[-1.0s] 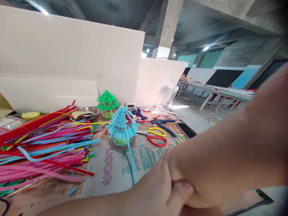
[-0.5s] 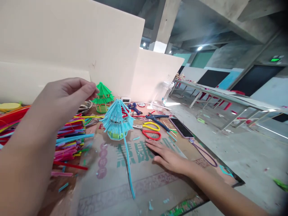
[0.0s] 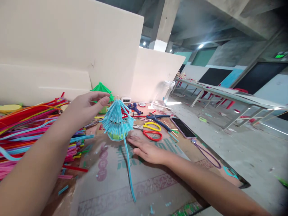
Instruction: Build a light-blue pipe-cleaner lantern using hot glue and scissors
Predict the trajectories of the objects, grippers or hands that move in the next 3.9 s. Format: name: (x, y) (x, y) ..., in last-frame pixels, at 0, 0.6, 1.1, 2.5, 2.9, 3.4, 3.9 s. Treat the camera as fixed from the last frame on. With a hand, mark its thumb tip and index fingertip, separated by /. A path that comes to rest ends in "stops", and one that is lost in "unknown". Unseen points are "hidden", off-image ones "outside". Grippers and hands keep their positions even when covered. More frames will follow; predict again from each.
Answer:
right hand: (135, 152)/(127, 143) (137, 145)/(133, 142) (142, 146)/(135, 140) (144, 140)/(141, 133) (149, 177)/(137, 182) (153, 150)/(147, 162) (148, 134)/(149, 140)

